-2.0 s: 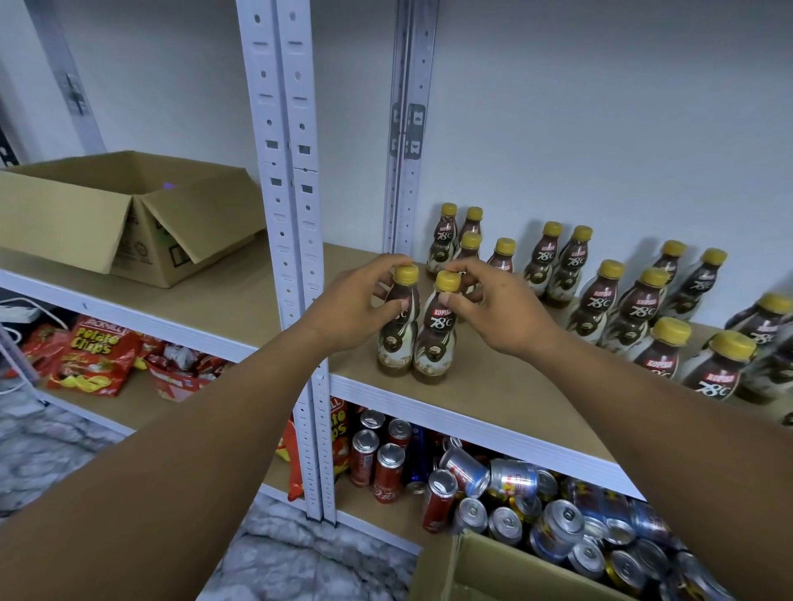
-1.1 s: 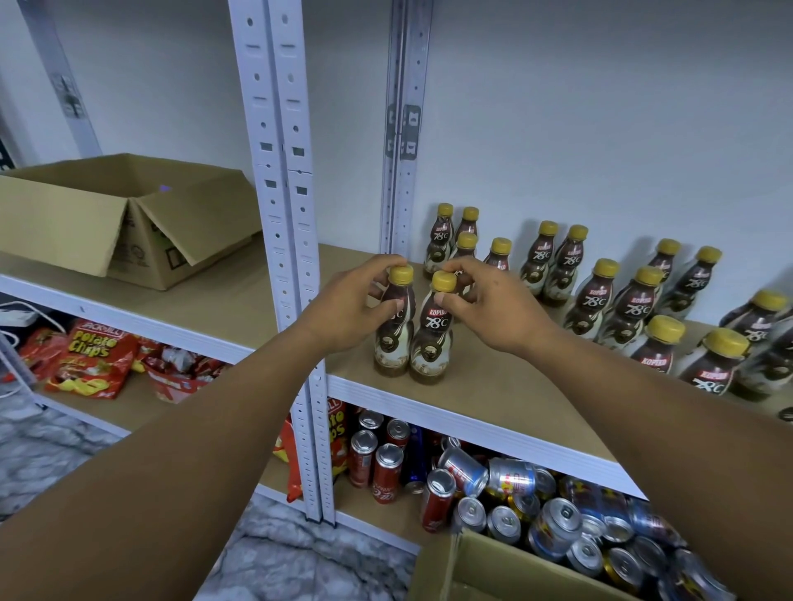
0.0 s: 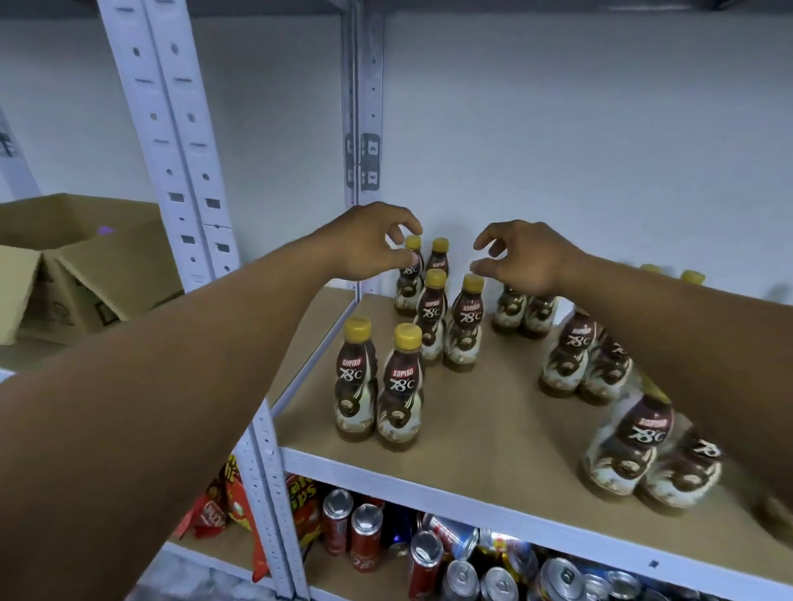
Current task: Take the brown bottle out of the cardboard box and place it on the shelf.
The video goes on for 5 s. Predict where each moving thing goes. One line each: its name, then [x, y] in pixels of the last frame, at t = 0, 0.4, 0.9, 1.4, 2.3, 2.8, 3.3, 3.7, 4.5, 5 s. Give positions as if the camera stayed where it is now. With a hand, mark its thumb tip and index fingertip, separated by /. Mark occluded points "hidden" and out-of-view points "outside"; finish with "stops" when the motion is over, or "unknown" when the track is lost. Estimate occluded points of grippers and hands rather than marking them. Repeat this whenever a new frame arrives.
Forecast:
brown Kopiko bottle with yellow cap: [430, 316] [435, 313] [424, 312] [395, 312] [392, 312] [393, 311] [393, 311] [393, 311] [397, 303] [399, 298]
brown Kopiko bottle with yellow cap: [465, 323] [468, 315] [459, 315] [430, 314] [427, 316] [427, 316] [428, 316] [428, 315] [450, 296] [450, 296]
brown Kopiko bottle with yellow cap: [569, 351] [569, 351] [569, 351] [569, 351] [569, 351] [569, 351] [569, 351] [569, 351] [569, 351] [604, 345]
brown Kopiko bottle with yellow cap: [607, 366] [607, 366] [607, 366] [607, 366] [607, 366] [607, 366] [607, 366] [607, 366] [607, 366] [668, 346]
left hand: [419, 258]/[421, 234] [443, 288]/[448, 268] [426, 298]/[429, 271] [403, 296]/[408, 272] [397, 296]/[403, 271] [396, 295]/[404, 270] [399, 294]/[406, 270] [404, 292]/[408, 264] [568, 300]/[562, 277] [588, 334]/[591, 302]
right hand: [469, 263]/[473, 248] [465, 300]/[463, 276] [456, 296]/[454, 277] [430, 296]/[431, 278] [426, 300]/[430, 278] [426, 298]/[427, 276] [427, 298]/[427, 276] [425, 298]/[427, 270] [617, 305]/[615, 286] [625, 334]/[620, 304]

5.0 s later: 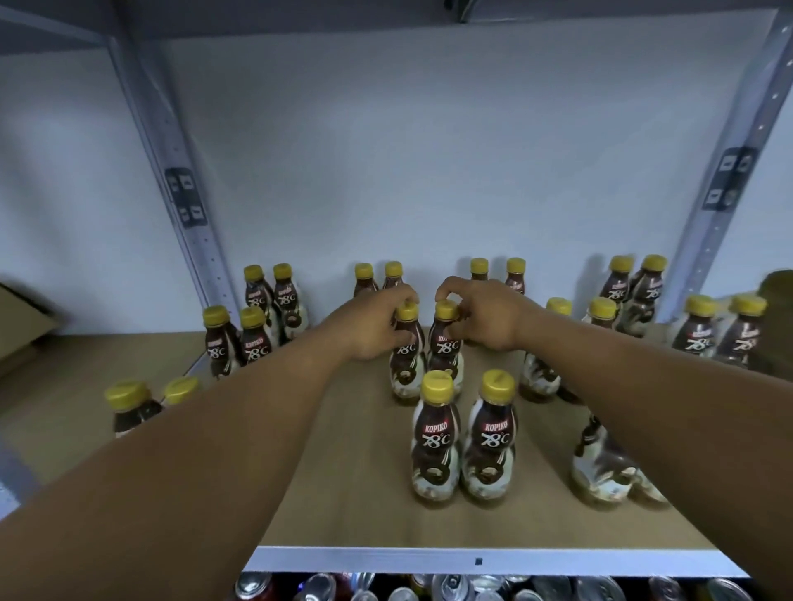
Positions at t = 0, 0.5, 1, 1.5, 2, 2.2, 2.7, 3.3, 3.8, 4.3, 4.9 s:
brown Kopiko bottle with yellow cap: [406, 353] [393, 357] [362, 361] [360, 359] [359, 359] [359, 358] [359, 358] [357, 338] stops
brown Kopiko bottle with yellow cap: [445, 347] [429, 349] [400, 358] [395, 357] [393, 357] [394, 356] [393, 357] [397, 339] stops
brown Kopiko bottle with yellow cap: [435, 439] [435, 439] [435, 439] [435, 439] [435, 439] [435, 439] [435, 439] [435, 439] [434, 439] [432, 442] [362, 458]
brown Kopiko bottle with yellow cap: [491, 437] [491, 437] [491, 437] [491, 437] [491, 437] [491, 437] [491, 437] [491, 437] [488, 439] [484, 442] [417, 462]
left hand: [412, 340]/[414, 306] [398, 342]/[403, 301] [368, 346]/[375, 303] [364, 343]/[374, 303] [364, 342]/[370, 302] [366, 341]/[370, 299] [366, 337]/[367, 300] [375, 311]/[375, 292] [448, 422]/[450, 355] [440, 417]/[442, 365] [364, 427]/[380, 372]
right hand: [445, 333]/[440, 304] [429, 332]/[424, 308] [401, 337]/[396, 310] [395, 336]/[392, 308] [397, 335]/[388, 306] [392, 335]/[386, 304] [394, 333]/[390, 307] [425, 311]/[423, 297] [488, 409]/[467, 351] [487, 419]/[473, 374] [414, 433]/[415, 386]

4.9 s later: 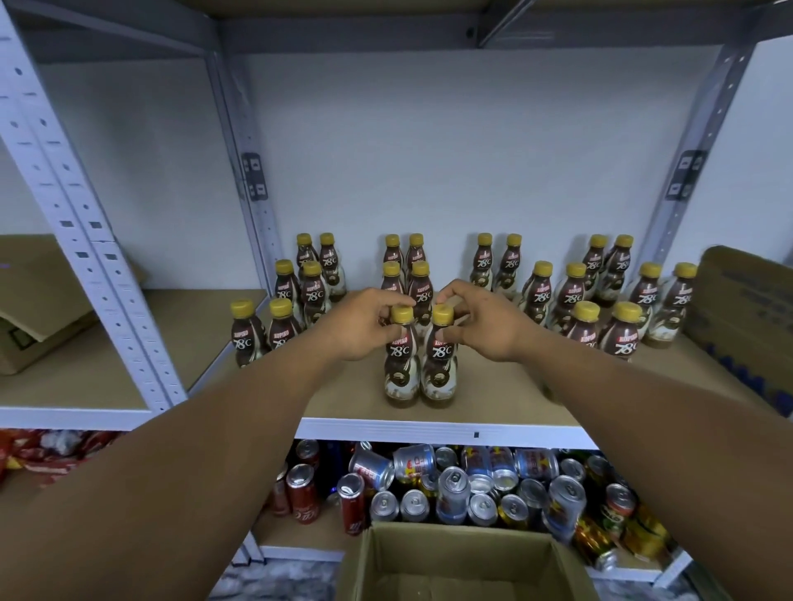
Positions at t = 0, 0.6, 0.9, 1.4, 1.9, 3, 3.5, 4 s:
brown Kopiko bottle with yellow cap: [400, 357] [389, 355] [389, 354] [390, 355] [431, 339] stops
brown Kopiko bottle with yellow cap: [439, 357] [425, 355] [425, 354] [428, 355] [468, 332] stops
brown Kopiko bottle with yellow cap: [582, 328] [582, 328] [582, 328] [582, 328] [582, 328] [573, 356] [536, 358] [521, 358]
brown Kopiko bottle with yellow cap: [622, 331] [622, 331] [622, 331] [622, 331] [622, 331] [618, 357] [581, 359] [566, 359]
left hand: [403, 333]/[414, 301] [387, 331]/[401, 299] [389, 332]/[400, 300] [399, 331]/[401, 281] [514, 287]/[509, 273] [583, 333]/[585, 302] [548, 335]/[550, 302] [535, 336]/[536, 303]
right hand: [437, 337]/[439, 308] [425, 334]/[428, 308] [428, 335]/[427, 308] [422, 335]/[422, 296] [562, 283]/[560, 271] [609, 337]/[610, 309] [575, 338]/[577, 313] [564, 339]/[568, 315]

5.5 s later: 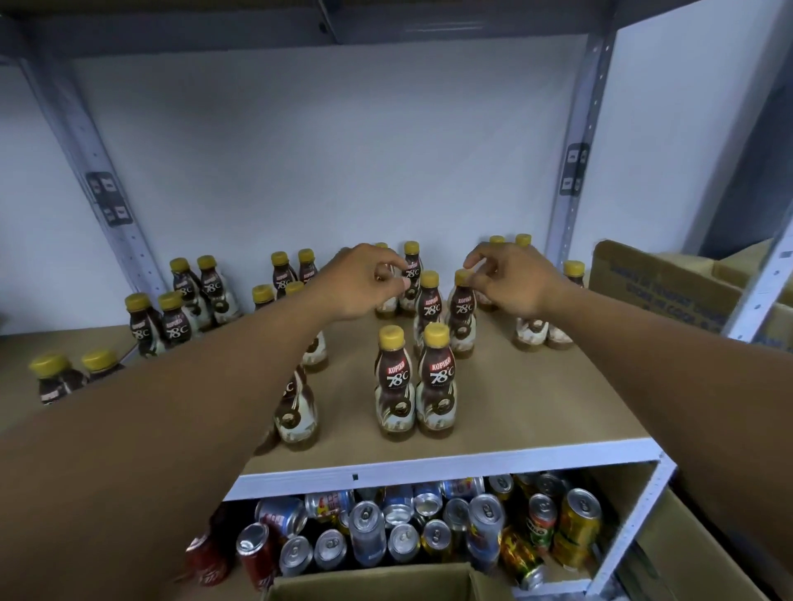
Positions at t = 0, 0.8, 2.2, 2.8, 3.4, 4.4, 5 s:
brown Kopiko bottle with yellow cap: [428, 305] [424, 310] [388, 312] [389, 284] stops
brown Kopiko bottle with yellow cap: [462, 315] [455, 302] [419, 312] [430, 282] stops
brown Kopiko bottle with yellow cap: [532, 328] [532, 328] [532, 328] [532, 328] [532, 328] [610, 266] [614, 274]
brown Kopiko bottle with yellow cap: [572, 275] [572, 275] [572, 275] [572, 275] [572, 275] [571, 308] [568, 311]
left hand: [409, 278]/[408, 265] [426, 296]/[427, 273] [392, 299]/[396, 277] [410, 265]/[407, 251] [539, 279]/[539, 256] [536, 295]/[537, 274] [532, 297]/[536, 275]
right hand: [466, 274]/[464, 269] [456, 290]/[450, 270] [418, 296]/[413, 276] [435, 277]/[432, 261] [581, 270]/[569, 244] [560, 292]/[560, 275] [554, 293]/[554, 275]

